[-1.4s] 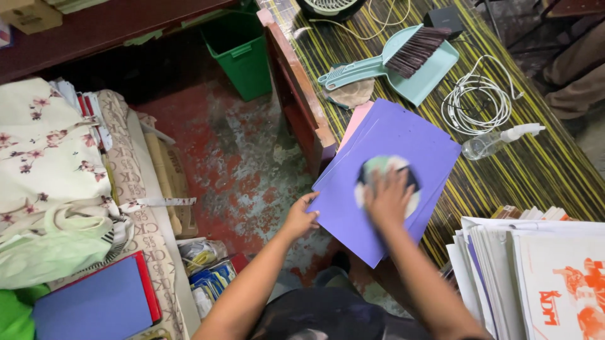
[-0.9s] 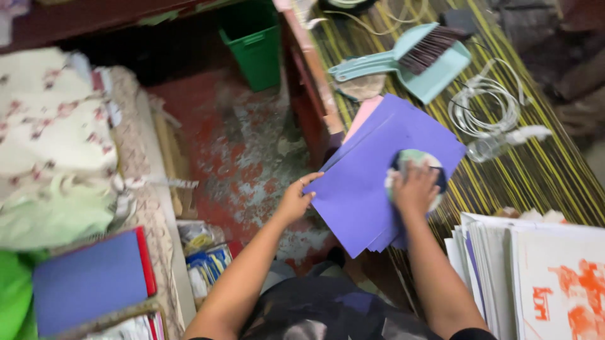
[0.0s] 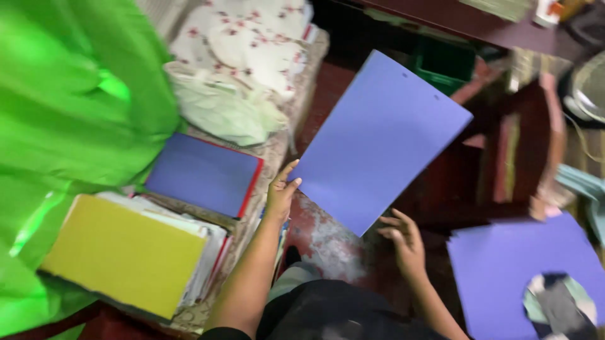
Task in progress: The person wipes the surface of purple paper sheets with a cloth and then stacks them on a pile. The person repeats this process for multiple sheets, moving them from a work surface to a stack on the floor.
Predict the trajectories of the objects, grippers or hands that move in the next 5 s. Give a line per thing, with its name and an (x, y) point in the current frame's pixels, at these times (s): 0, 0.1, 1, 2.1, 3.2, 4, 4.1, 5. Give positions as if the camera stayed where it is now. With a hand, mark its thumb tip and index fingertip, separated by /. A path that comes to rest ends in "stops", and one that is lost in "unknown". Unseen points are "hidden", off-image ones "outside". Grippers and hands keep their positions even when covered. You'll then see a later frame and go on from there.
round patchwork cloth: (559, 306) (559, 306) hidden hidden (548, 241) (539, 231) (528, 225) (503, 209)
purple paper sheet: (378, 142) (340, 135) (183, 171) (293, 120) stops
purple paper sheet: (525, 281) (525, 281) (525, 281) (525, 281) (525, 281) (532, 207) (534, 205) (543, 205)
left hand: (300, 183)/(297, 162) (274, 180)/(269, 162) (229, 206)/(223, 210) (233, 196)/(222, 196) (392, 201)/(393, 187) (430, 208)/(427, 192) (432, 205)/(428, 194) (433, 196)/(433, 189)
right hand: (393, 232)/(395, 212) (354, 217)/(360, 196) (231, 159)/(227, 152) (287, 176)/(290, 178) (490, 235)/(525, 236) (490, 234)/(528, 233) (489, 232)/(512, 229) (453, 209)/(474, 196)

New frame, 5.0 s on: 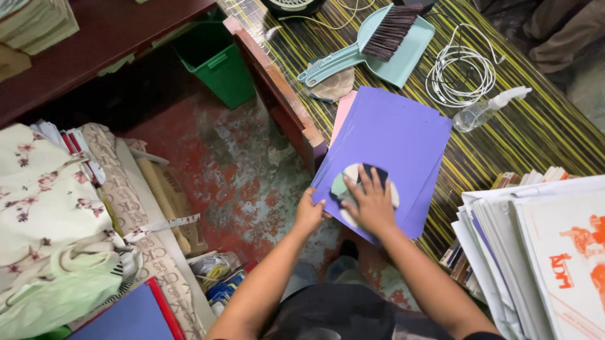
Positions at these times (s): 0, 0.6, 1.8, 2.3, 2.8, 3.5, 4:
round patchwork cloth: (364, 193) (367, 182) (373, 156) (389, 163) (375, 169) (379, 175) (409, 151)
left hand: (324, 200)/(319, 192) (319, 197)/(317, 185) (313, 196)/(312, 181) (314, 194)/(313, 180) (316, 196)/(312, 173) stops
right hand: (343, 203)/(345, 178) (349, 191)/(349, 172) (362, 158)/(369, 141) (395, 157)/(400, 143) (355, 176)/(361, 155) (359, 177)/(370, 156) (385, 152)/(397, 134)

